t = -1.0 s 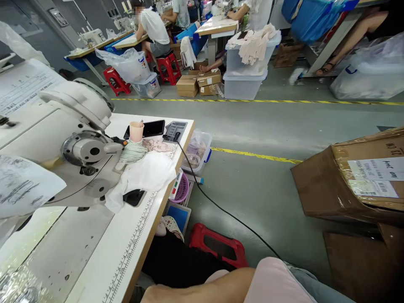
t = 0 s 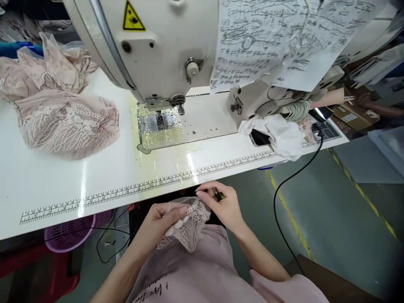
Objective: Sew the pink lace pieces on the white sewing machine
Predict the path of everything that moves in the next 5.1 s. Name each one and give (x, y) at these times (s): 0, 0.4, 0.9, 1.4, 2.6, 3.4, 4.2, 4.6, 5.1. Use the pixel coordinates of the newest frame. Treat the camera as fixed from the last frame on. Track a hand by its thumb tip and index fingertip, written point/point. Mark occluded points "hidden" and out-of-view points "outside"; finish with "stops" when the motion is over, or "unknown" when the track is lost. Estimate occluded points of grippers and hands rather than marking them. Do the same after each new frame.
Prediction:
pink lace piece: (188, 222) (169, 220) (169, 214) (170, 214) (177, 209) (181, 219) (177, 211) (173, 212) (172, 217)
green-handled thread snips: (218, 194) (204, 215) (205, 207) (205, 213) (206, 218) (200, 205) (210, 204) (201, 202) (202, 209)
left hand: (188, 209)/(192, 212) (175, 204)/(178, 218) (181, 212)/(185, 209) (180, 212)/(185, 210) (186, 210)/(186, 217) (186, 216)/(177, 225) (179, 212)/(178, 216) (176, 214)/(176, 215) (163, 222)/(172, 232)
right hand: (197, 193)/(200, 200) (185, 211)/(179, 206) (184, 205)/(181, 208) (186, 209)/(180, 210) (193, 206)/(187, 212) (192, 208)/(190, 213) (193, 206)/(188, 192) (182, 208)/(185, 212) (182, 219)/(180, 214)

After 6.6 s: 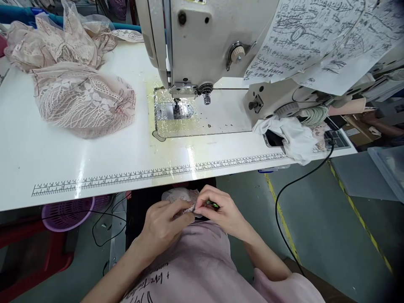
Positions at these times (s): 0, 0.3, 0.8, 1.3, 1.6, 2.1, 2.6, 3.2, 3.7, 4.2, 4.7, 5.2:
pink lace piece: (184, 202) (187, 202) (187, 201) (192, 205) (194, 208) (194, 209) (195, 216) (192, 217) (182, 222) (180, 219) (181, 220) (183, 227)
left hand: (185, 210)/(191, 218) (185, 210)/(191, 218) (187, 209)/(192, 218) (185, 206)/(196, 214) (187, 207)/(198, 211) (187, 210)/(199, 219) (180, 216)/(194, 224) (183, 214)/(194, 222) (184, 211)/(191, 210) (179, 207)/(187, 206) (180, 208)/(188, 207) (186, 215)/(189, 217)
right hand: (197, 207)/(199, 211) (199, 206)/(199, 208) (198, 207)/(199, 210) (198, 207)/(194, 201) (199, 203)/(194, 204) (205, 197)/(201, 203) (204, 198)/(201, 204) (200, 199)/(198, 204) (197, 205)/(199, 212) (197, 202)/(192, 200) (195, 204)/(194, 208) (199, 217)/(200, 219)

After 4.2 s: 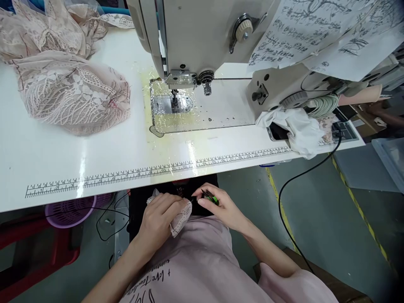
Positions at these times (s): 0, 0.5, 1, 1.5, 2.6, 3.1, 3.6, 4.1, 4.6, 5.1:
pink lace piece: (181, 218) (182, 219) (184, 226) (172, 214) (180, 220) (169, 215) (171, 215) (182, 220) (182, 222) (183, 224)
green-handled thread snips: (211, 197) (211, 199) (214, 208) (222, 197) (205, 198) (229, 200) (243, 196) (236, 201) (214, 210) (211, 201)
left hand: (179, 205)/(188, 203) (180, 206)/(188, 205) (186, 213)/(190, 215) (169, 202)/(178, 199) (179, 210)/(186, 211) (166, 204)/(174, 199) (171, 204)/(181, 198) (183, 208)/(193, 203) (187, 210)/(194, 203) (190, 219)/(194, 222)
right hand: (198, 200)/(193, 197) (196, 202)/(195, 206) (201, 215)/(201, 218) (209, 195)/(205, 195) (192, 210)/(193, 213) (216, 202)/(218, 209) (232, 197)/(227, 190) (218, 201)/(218, 208) (194, 211)/(193, 211) (195, 201)/(195, 204)

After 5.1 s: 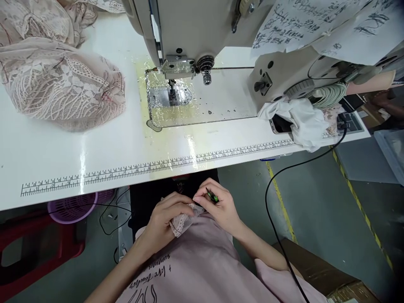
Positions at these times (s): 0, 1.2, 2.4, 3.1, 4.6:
pink lace piece: (184, 220) (184, 217) (179, 202) (179, 202) (184, 195)
green-handled thread snips: (212, 196) (203, 205) (207, 194) (206, 187) (219, 193)
left hand: (191, 214)/(195, 217) (190, 209)/(196, 211) (179, 195)/(182, 199) (180, 194)/(180, 206) (192, 195)/(188, 205)
right hand: (196, 196)/(196, 199) (201, 204)/(192, 196) (188, 205)/(190, 192) (192, 197)/(194, 187) (204, 189)/(203, 194)

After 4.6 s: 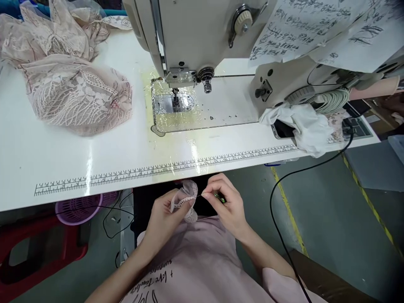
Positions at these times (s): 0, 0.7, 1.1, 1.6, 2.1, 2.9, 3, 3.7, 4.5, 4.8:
pink lace piece: (186, 199) (182, 202) (182, 201) (183, 207) (190, 213) (186, 212) (189, 214) (188, 216) (183, 223) (188, 211)
green-handled thread snips: (219, 197) (237, 194) (246, 201) (210, 194) (222, 200) (213, 215) (221, 204) (217, 201) (233, 201) (221, 207)
left hand: (193, 199)/(189, 209) (186, 201)/(181, 213) (192, 201)/(188, 207) (195, 203)/(194, 205) (188, 208)/(193, 214) (191, 208)/(193, 213) (190, 209)/(193, 214) (192, 212)/(196, 215) (182, 216)/(189, 223) (184, 209)/(188, 205)
right hand: (204, 193)/(204, 197) (222, 194)/(219, 196) (238, 198)/(234, 196) (193, 201)/(190, 191) (205, 202)/(204, 206) (204, 202)/(195, 205) (204, 201)/(202, 205) (201, 201)/(198, 202) (217, 201)/(219, 207) (210, 206)/(206, 203)

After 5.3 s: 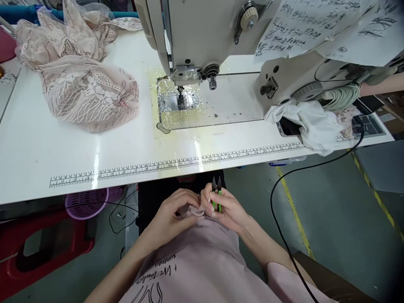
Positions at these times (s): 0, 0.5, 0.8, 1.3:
pink lace piece: (194, 210) (198, 194) (196, 198) (197, 200)
left hand: (199, 213)/(200, 209) (197, 203)/(197, 204) stops

